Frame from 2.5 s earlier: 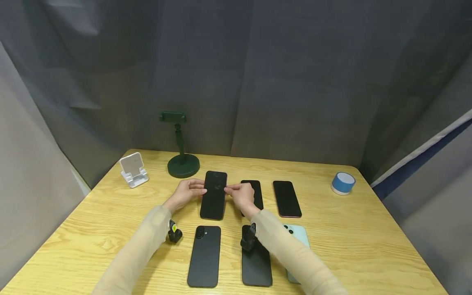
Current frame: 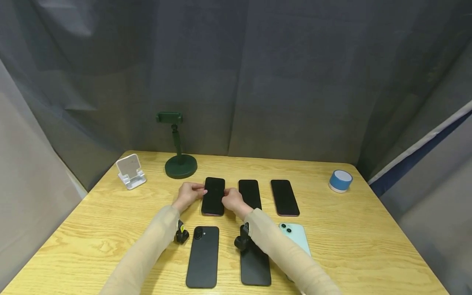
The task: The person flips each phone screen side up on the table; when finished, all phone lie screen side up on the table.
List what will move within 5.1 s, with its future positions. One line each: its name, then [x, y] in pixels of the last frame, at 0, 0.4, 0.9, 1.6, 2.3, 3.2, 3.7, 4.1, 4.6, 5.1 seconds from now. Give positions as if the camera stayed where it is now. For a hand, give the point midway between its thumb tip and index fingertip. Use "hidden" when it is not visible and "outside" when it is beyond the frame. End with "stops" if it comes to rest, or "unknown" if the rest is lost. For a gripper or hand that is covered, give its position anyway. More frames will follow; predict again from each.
left hand: [214, 187] [214, 188] [211, 189] [215, 185] [243, 191] [285, 222] [288, 226] [288, 227] stops
right hand: [232, 193] [232, 193] [231, 194] [231, 195] [270, 209] [318, 263] [317, 266] [315, 268] stops

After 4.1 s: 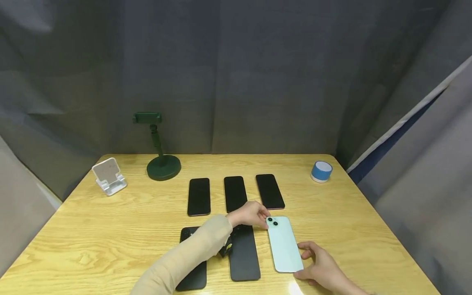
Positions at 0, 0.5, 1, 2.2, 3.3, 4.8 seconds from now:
left hand: [275, 220] [275, 221] [276, 223] [277, 221] [282, 218] [290, 215]
right hand: [301, 256] [298, 257] [299, 256] [293, 252] [293, 254] [290, 231]

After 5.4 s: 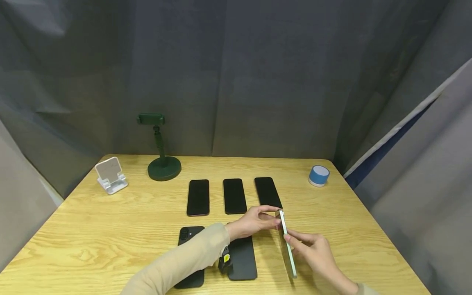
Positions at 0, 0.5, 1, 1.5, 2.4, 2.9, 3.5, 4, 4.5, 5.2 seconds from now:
left hand: [286, 213] [280, 212] [277, 219] [276, 220] [275, 230] [276, 232] [275, 233] [276, 230] [277, 229] [269, 219]
right hand: [292, 230] [299, 227] [303, 229] [301, 232] [297, 235] [296, 235] [297, 237] [297, 236] [297, 235] [297, 232]

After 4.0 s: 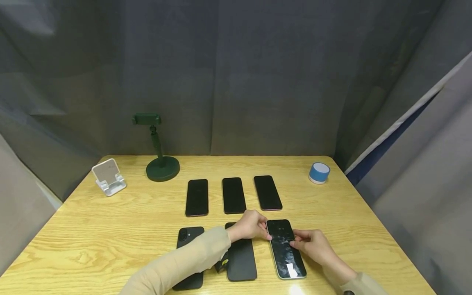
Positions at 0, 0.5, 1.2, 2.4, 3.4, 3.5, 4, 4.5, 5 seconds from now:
left hand: [276, 229] [277, 228] [269, 218] [238, 223] [242, 228] [242, 227] [241, 224] [243, 222] [241, 226]
right hand: [297, 235] [297, 234] [297, 231] [259, 265] [257, 260] [254, 259] [246, 253] [245, 256] [248, 258]

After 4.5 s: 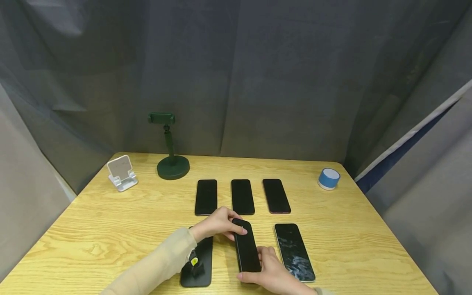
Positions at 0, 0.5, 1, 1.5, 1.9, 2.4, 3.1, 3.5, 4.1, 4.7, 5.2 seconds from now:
left hand: [252, 224] [250, 228] [248, 224] [251, 226] [252, 224] [251, 220] [244, 220] [244, 221] [243, 226] [242, 231] [243, 231]
right hand: [253, 257] [256, 260] [250, 259] [252, 243] [251, 233] [254, 230] [265, 235] stops

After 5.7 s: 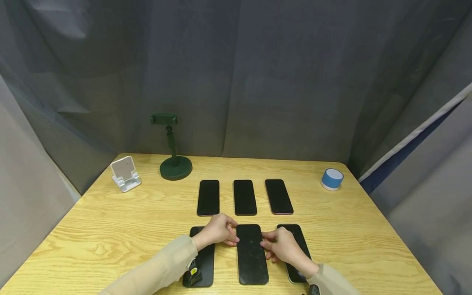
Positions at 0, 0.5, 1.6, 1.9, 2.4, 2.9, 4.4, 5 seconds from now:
left hand: [245, 230] [241, 230] [205, 223] [204, 227] [205, 226] [208, 226] stops
right hand: [266, 236] [268, 235] [220, 274] [218, 265] [216, 267] [216, 266] [207, 261] [209, 260]

